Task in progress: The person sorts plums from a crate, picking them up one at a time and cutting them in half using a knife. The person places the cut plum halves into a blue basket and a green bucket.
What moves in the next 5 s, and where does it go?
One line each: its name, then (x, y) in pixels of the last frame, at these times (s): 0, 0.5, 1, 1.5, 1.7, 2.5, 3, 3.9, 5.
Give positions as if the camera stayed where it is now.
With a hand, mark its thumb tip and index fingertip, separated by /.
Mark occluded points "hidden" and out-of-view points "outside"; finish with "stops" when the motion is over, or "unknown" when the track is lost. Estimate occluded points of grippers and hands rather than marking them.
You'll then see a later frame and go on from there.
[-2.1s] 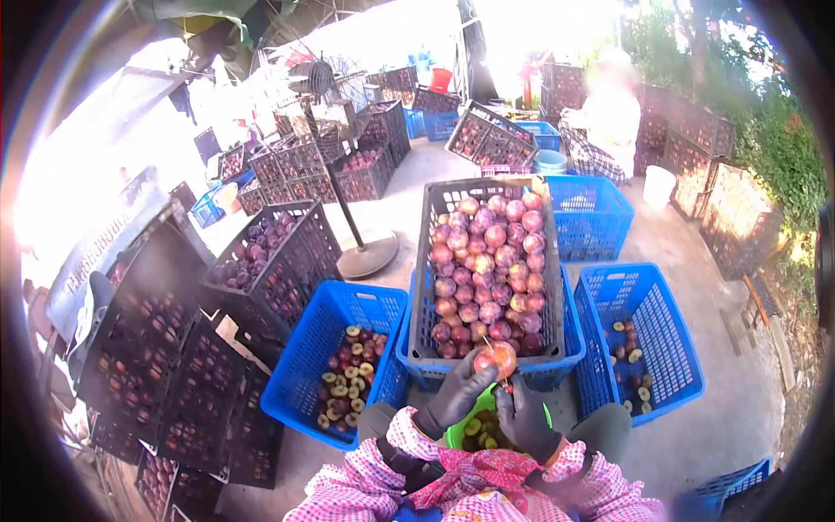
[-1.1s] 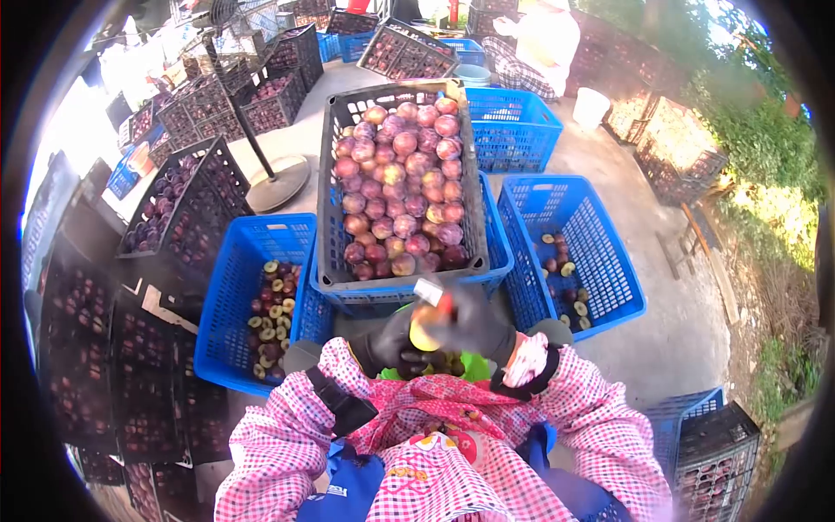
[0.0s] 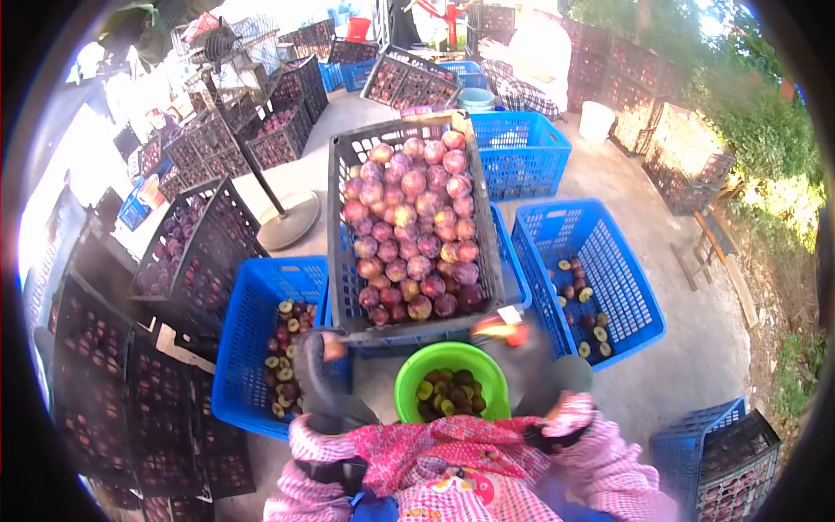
small knife with red handle: (509, 320) (577, 284) (556, 293) (443, 323) (425, 336) (441, 327) (467, 328) (420, 342) (431, 352)
purple-red plum: hidden hidden (422, 249) (412, 334) (410, 343) (425, 338) (397, 321) (417, 336) (410, 337)
left hand: (319, 340)/(321, 330) (421, 256)/(414, 252) (408, 244)/(424, 241) (375, 306)/(425, 315) (367, 318)/(423, 334) (397, 329)/(428, 329) (359, 321)/(399, 299) (415, 350)/(414, 307) (403, 353)/(417, 315)
right hand: (482, 337)/(498, 321) (565, 301)/(573, 295) (548, 302)/(547, 296) (452, 347)/(455, 336) (436, 362)/(442, 344) (439, 352)/(448, 344) (482, 345)/(460, 365) (426, 375)/(435, 357) (427, 377)/(431, 362)

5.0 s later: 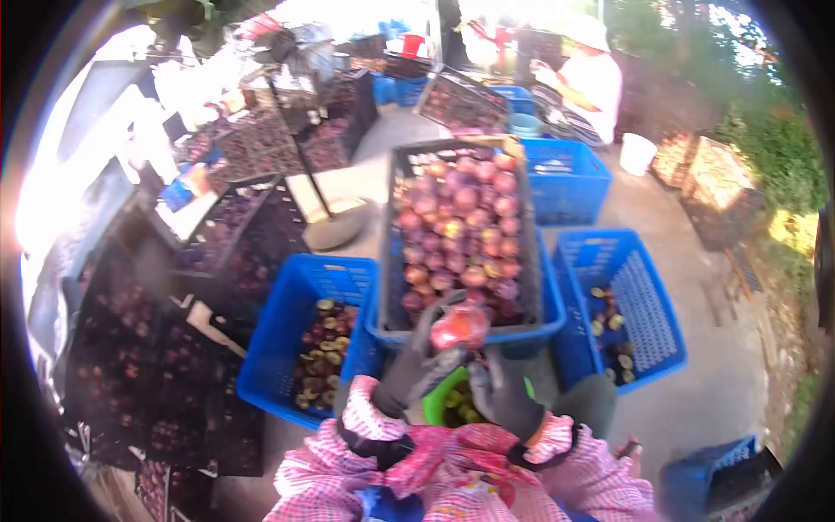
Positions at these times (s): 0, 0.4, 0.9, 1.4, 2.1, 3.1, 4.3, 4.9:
small knife with red handle: (475, 346) (477, 326) (522, 300) (516, 263) (641, 252) (544, 266) (459, 329) (491, 311)
purple-red plum: (461, 328) (459, 318) (498, 323) (475, 358) hidden hidden hidden hidden
red plum: hidden hidden hidden hidden hidden (434, 244) (449, 342) (452, 333)
left hand: (455, 339)/(468, 310) (468, 335)/(461, 292) (472, 319)/(475, 294) (469, 319)/(504, 338) (384, 269)/(375, 246) (421, 235)/(434, 230) (436, 330)/(460, 333) (451, 342)/(449, 314)
right hand: (469, 368)/(474, 355) (479, 362)/(482, 363) (477, 350)/(508, 301) (513, 301)/(490, 294) (622, 262)/(629, 263) (527, 276)/(544, 278) (469, 353)/(486, 344) (486, 336)/(485, 331)

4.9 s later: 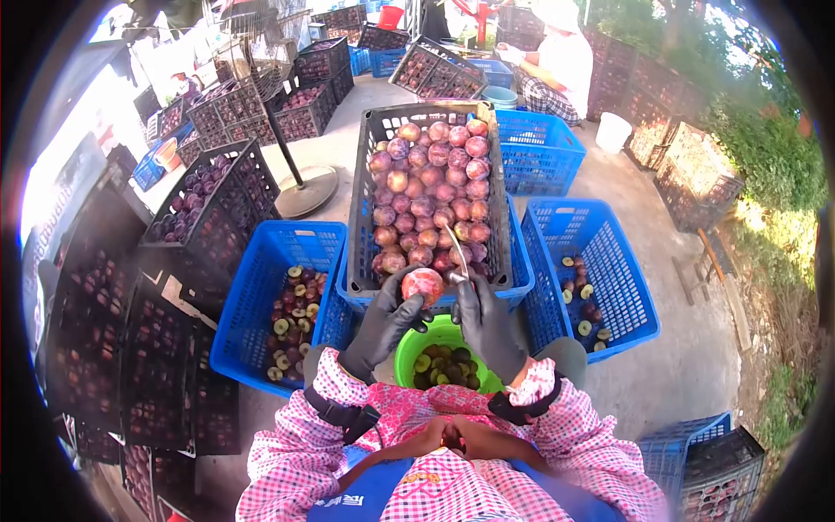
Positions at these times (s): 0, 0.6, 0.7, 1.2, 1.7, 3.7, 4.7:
small knife with red handle: (461, 265) (426, 297) (425, 295) (429, 282) (440, 286) (565, 245) (436, 298)
red plum: (421, 287) (416, 288) (416, 286) (425, 275) (427, 267) (547, 263) hidden
left hand: (420, 295)/(418, 269) (415, 294)/(413, 276) (411, 290)/(413, 272) (409, 271)/(439, 264) (421, 278)/(435, 258) (318, 286)/(319, 278) (400, 296)/(429, 296)
right hand: (455, 289)/(454, 285) (427, 320)/(441, 319) (424, 319)/(437, 315) (431, 307)/(438, 298) (436, 304)/(442, 290) (557, 250)/(549, 251) (442, 322)/(449, 308)

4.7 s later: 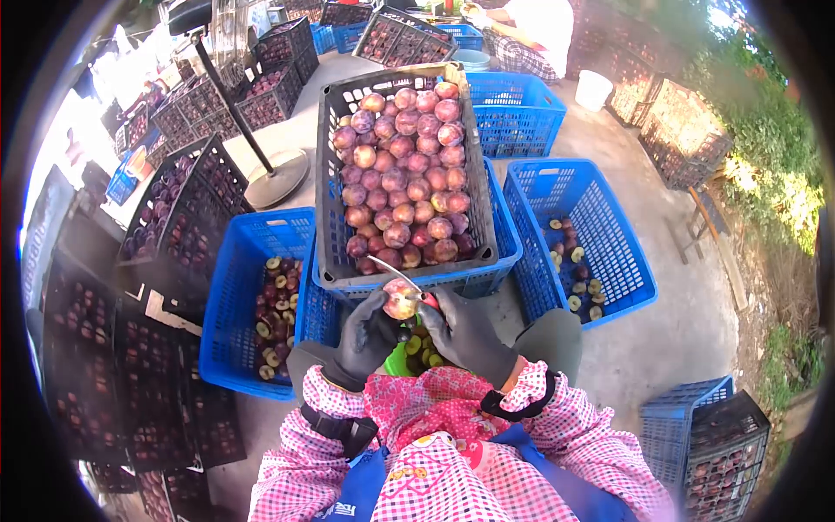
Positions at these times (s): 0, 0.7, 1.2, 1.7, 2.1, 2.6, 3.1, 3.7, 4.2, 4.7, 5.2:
small knife with red handle: (412, 286) (409, 297) (418, 315) (412, 308) (416, 306) (419, 311) (420, 315) (435, 314) (451, 289) (440, 330) (429, 292)
red and yellow plum: (401, 299) (404, 307) (399, 297) (399, 297) (408, 292) (403, 295) (404, 293) (418, 299) (436, 318) (440, 355) (422, 338)
left hand: (373, 286)/(405, 282) (401, 309)/(410, 293) (401, 309)/(397, 283) (402, 304)/(401, 284) (388, 292)/(415, 279) (397, 302)/(409, 276) (410, 308)/(407, 272) (421, 313)/(422, 281) (412, 307)/(434, 302) (447, 366)/(462, 349) (416, 315)/(437, 305)
right hand: (422, 312)/(427, 294) (416, 320)/(427, 308) (420, 335)/(429, 324) (413, 331)/(426, 325) (419, 326)/(429, 314) (416, 333)/(425, 321) (416, 333)/(427, 324) (436, 335)/(437, 334) (416, 341)/(438, 293) (430, 364)/(427, 334) (420, 318)/(430, 296)

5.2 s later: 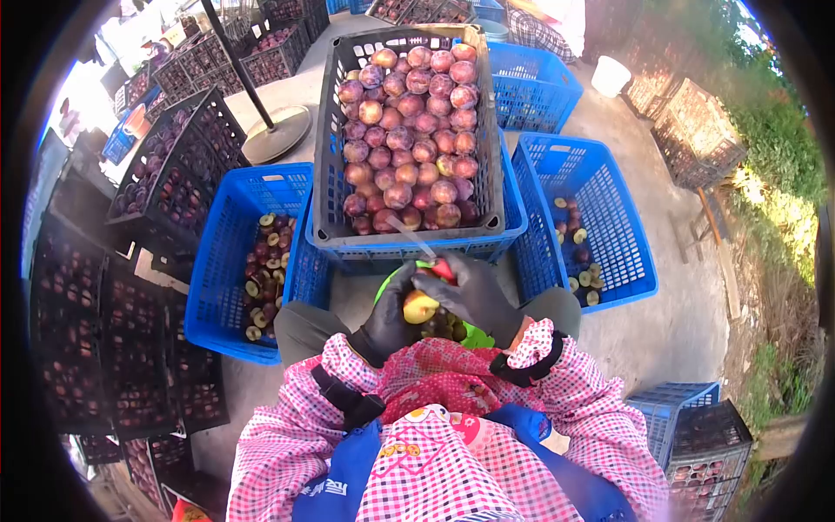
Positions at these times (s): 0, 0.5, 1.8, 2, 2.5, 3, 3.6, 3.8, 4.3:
small knife with red handle: (431, 257) (449, 244) (428, 231) (429, 235) (452, 239) (424, 261) (428, 264) (432, 262) (435, 261)
red and yellow plum: (420, 307) (357, 262) hidden hidden hidden hidden hidden hidden hidden
purple plum: hidden hidden (412, 241) (415, 246) (405, 225) (407, 236) (422, 239) stops
left hand: (416, 281)/(438, 272) (327, 251)/(357, 242) (388, 226)/(417, 221) (400, 240)/(421, 229) (381, 226)/(403, 200) (398, 239)/(404, 215) (401, 234)/(429, 221) (428, 255)/(416, 214) (416, 234)/(432, 222)
right hand: (419, 285)/(430, 262) (420, 283)/(446, 258) (434, 258)/(444, 247) (432, 262)/(447, 254) (457, 268)/(440, 279) (426, 286)/(438, 277) (424, 281)/(432, 270) (427, 283)/(435, 268) (429, 282)/(441, 250)

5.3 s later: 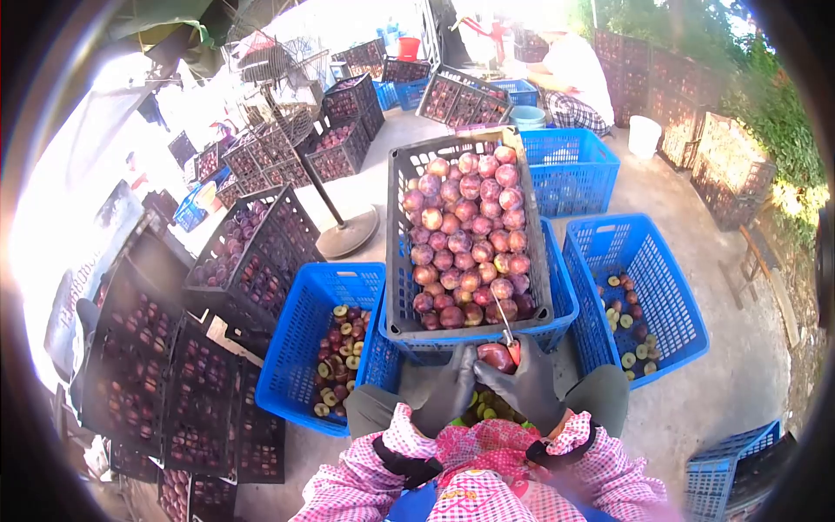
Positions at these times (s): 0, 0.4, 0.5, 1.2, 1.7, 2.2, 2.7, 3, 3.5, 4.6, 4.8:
small knife with red handle: (506, 330) (491, 361) (497, 343) (484, 356) (627, 277) (562, 300) (522, 322) (522, 320) (538, 319) (511, 334) (508, 339)
purple plum: (494, 358) (491, 382) (492, 385) (473, 367) (624, 295) hidden hidden hidden hidden hidden hidden
red plum: hidden hidden hidden hidden hidden (512, 293) (510, 326) (517, 327) (502, 307) (511, 320) (509, 319)
left hand: (469, 349)/(485, 338) (493, 374)/(510, 372) (498, 387)/(511, 394) (470, 371)/(474, 345) (450, 298)/(436, 277) (512, 282)/(511, 281) (501, 319)/(515, 316) (510, 321)/(525, 318) (496, 310)/(499, 291) (495, 313)/(512, 311) (496, 305)/(514, 301)
right hand: (477, 371)/(506, 336) (475, 395)/(487, 357) (484, 375)/(488, 349) (462, 393)/(485, 353) (608, 293)/(633, 282) (562, 319)/(564, 309) (524, 341)/(533, 340) (524, 343)/(533, 338) (543, 340)/(534, 342) (510, 352)/(519, 346) (509, 355)/(518, 350)

